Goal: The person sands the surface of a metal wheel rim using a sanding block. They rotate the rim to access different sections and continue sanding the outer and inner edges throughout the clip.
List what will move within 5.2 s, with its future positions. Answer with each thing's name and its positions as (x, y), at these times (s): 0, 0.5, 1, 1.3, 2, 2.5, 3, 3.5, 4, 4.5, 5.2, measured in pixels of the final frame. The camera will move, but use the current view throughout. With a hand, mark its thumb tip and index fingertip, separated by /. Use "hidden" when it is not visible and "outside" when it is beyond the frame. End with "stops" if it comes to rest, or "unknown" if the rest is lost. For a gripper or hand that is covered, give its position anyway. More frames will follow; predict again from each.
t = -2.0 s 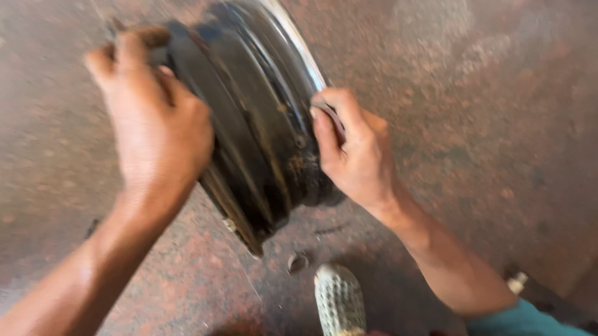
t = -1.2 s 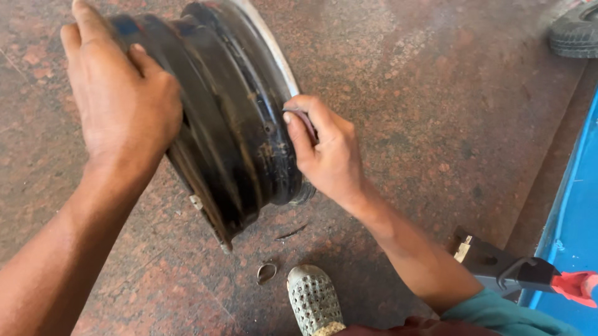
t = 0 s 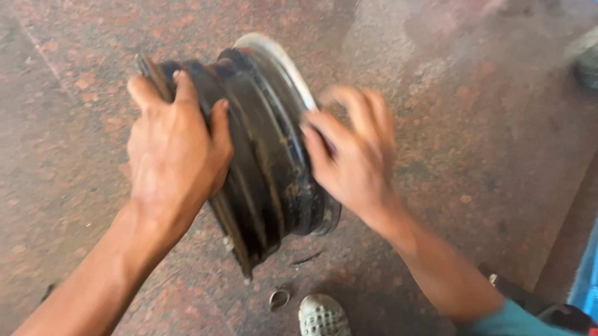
black and silver metal wheel rim: (254, 154) (249, 143) (248, 153) (249, 148) (248, 157) (243, 153) (248, 136) (250, 142) (254, 147) (254, 163) (257, 167)
small dark reddish sanding block: (320, 137) (302, 96) (270, 70) (304, 106) (309, 125) (312, 139) (328, 117) (308, 75) (297, 56) (308, 81) (299, 61)
left hand: (215, 102)/(170, 74) (215, 106)/(173, 77) (214, 114)/(174, 87) (221, 124)/(178, 92) (208, 153)/(179, 112) (211, 166)/(181, 112) (215, 174)/(184, 116) (215, 178)/(191, 117) (208, 182)/(193, 121) (205, 172)/(189, 118) (204, 169)/(194, 121)
right hand: (303, 127)/(309, 119) (291, 86)/(298, 81) (269, 66)/(274, 57) (284, 102)/(290, 94) (284, 91)/(282, 85) (296, 122)/(297, 114) (299, 105)/(308, 100) (290, 83)/(296, 77) (284, 67)/(285, 66) (291, 89)/(293, 86) (288, 70)/(295, 68)

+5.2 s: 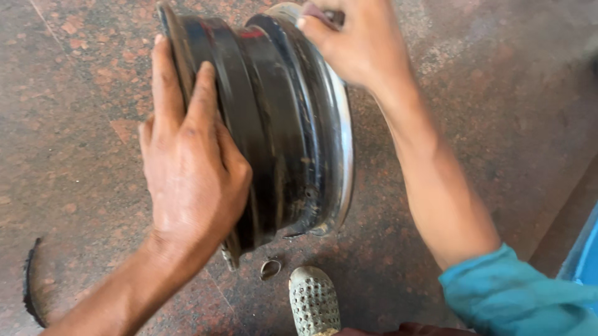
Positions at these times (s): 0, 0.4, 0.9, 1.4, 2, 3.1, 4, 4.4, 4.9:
black and silver metal wheel rim: (263, 129) (263, 123) (261, 121) (256, 132) (254, 116) (266, 122) (254, 114) (251, 111) (258, 96)
small dark reddish sanding block: (320, 15) (315, 12) (325, 23) (341, 79) (318, 10) (349, 42) (337, 29) (341, 63) (344, 34)
left hand: (206, 125)/(198, 68) (210, 131)/(198, 69) (202, 115)/(187, 58) (200, 103)/(154, 37) (200, 91)/(144, 32) (203, 99)/(153, 30) (198, 108)/(147, 39) (189, 102)/(140, 29) (199, 107)/(152, 33)
right hand: (307, 23)/(314, 23) (301, 19)/(310, 14) (305, 26)/(311, 22) (319, 70)/(323, 66) (290, 4)/outside (328, 40)/(327, 39) (311, 24)/(314, 31) (321, 54)/(325, 58) (317, 41)/(318, 44)

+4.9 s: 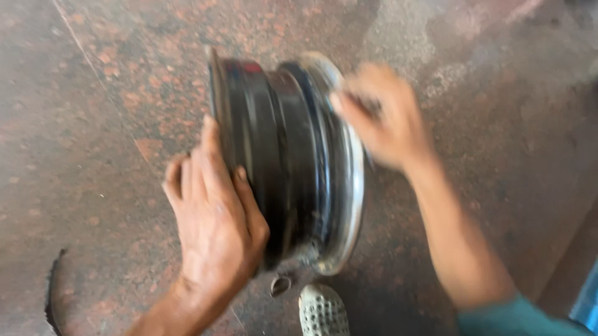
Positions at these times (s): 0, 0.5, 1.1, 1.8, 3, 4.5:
black and silver metal wheel rim: (287, 165) (278, 185) (287, 174) (283, 180) (283, 170) (289, 164)
small dark reddish sanding block: (360, 103) (342, 106) (358, 169) (356, 177) (361, 172) (349, 92)
left hand: (235, 176)/(201, 122) (231, 150)/(197, 102) (227, 134)/(200, 82) (221, 125)/(199, 78) (225, 118)/(193, 73) (232, 111)/(200, 61)
right hand: (336, 110)/(336, 110) (323, 107)/(328, 107) (335, 166)/(345, 164) (339, 180)/(334, 169) (338, 162)/(346, 156) (332, 88)/(346, 94)

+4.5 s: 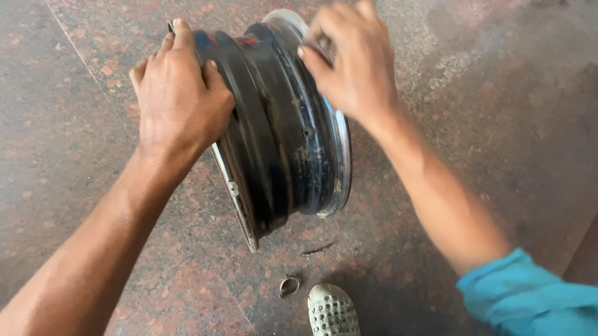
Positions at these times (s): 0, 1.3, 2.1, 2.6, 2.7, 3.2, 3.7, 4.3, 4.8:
black and silver metal wheel rim: (268, 126) (267, 129) (262, 125) (262, 130) (265, 131) (259, 122) (260, 124) (249, 121) (246, 125)
small dark reddish sanding block: (320, 49) (314, 34) (330, 77) (309, 50) (304, 49) (342, 97) (337, 93) (340, 83) (309, 50)
left hand: (205, 72)/(171, 24) (206, 89)/(168, 38) (210, 102)/(166, 47) (233, 138)/(205, 70) (232, 131)/(197, 66) (202, 72)/(129, 29) (178, 57)/(163, 69) (237, 100)/(191, 100) (321, 194)/(299, 134)
right hand: (303, 46)/(317, 50) (297, 41)/(311, 38) (311, 77)/(326, 74) (295, 46)/(310, 42) (293, 45)/(306, 47) (326, 86)/(342, 91) (319, 80)/(327, 87) (328, 77)/(330, 69) (299, 48)/(312, 50)

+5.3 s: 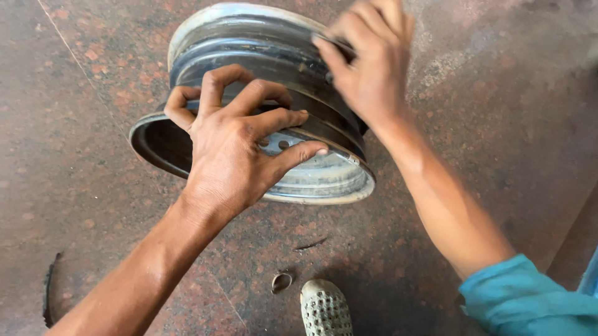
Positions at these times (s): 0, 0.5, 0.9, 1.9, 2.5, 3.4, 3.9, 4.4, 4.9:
black and silver metal wheel rim: (257, 105) (256, 110) (267, 117) (294, 105) (279, 109) (272, 99) (276, 112) (254, 127) (257, 123)
small dark reddish sanding block: (337, 47) (366, 75) outside (380, 83) hidden outside outside (309, 13) (323, 9)
left hand: (323, 161)/(299, 120) (321, 165)/(297, 129) (320, 151)/(286, 141) (249, 46)/(192, 5) (231, 66)/(169, 2) (216, 66)/(176, 3) (217, 57)/(185, 9) (187, 42)/(160, 24) (192, 32)/(169, 26)
right hand: (326, 46)/(342, 52) (342, 64)/(359, 66) outside (365, 71)/(374, 77) unknown

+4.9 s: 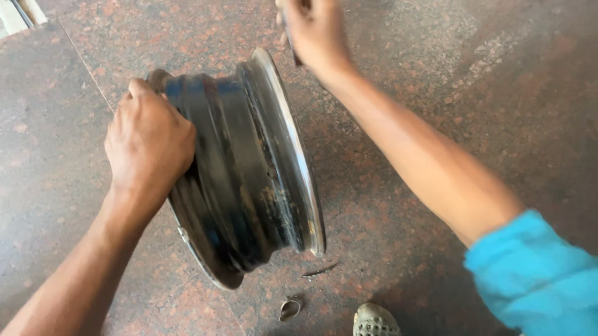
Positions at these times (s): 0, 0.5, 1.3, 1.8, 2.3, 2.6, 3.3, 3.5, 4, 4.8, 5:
small dark reddish sanding block: (295, 51) (302, 124) (309, 148) (295, 100) (301, 132) (298, 120) (290, 97) (297, 136) (298, 142) (288, 91) (292, 103)
left hand: (165, 97)/(148, 94) (161, 91)/(145, 94) (160, 102)/(142, 97) (164, 98)/(146, 98) (163, 103)/(149, 105) (164, 106)/(150, 108) (163, 108)/(148, 109) (160, 106)/(146, 105) (159, 99)/(145, 100) stops
right hand: outside/(282, 17) (294, 125)/(273, 109) (307, 122)/(280, 118) (302, 91)/(272, 84) (294, 110)/(274, 102) (296, 98)/(269, 94) (301, 93)/(271, 80) (292, 113)/(272, 104) (291, 114)/(271, 108) (289, 92)/(270, 78) (289, 89)/(269, 79)

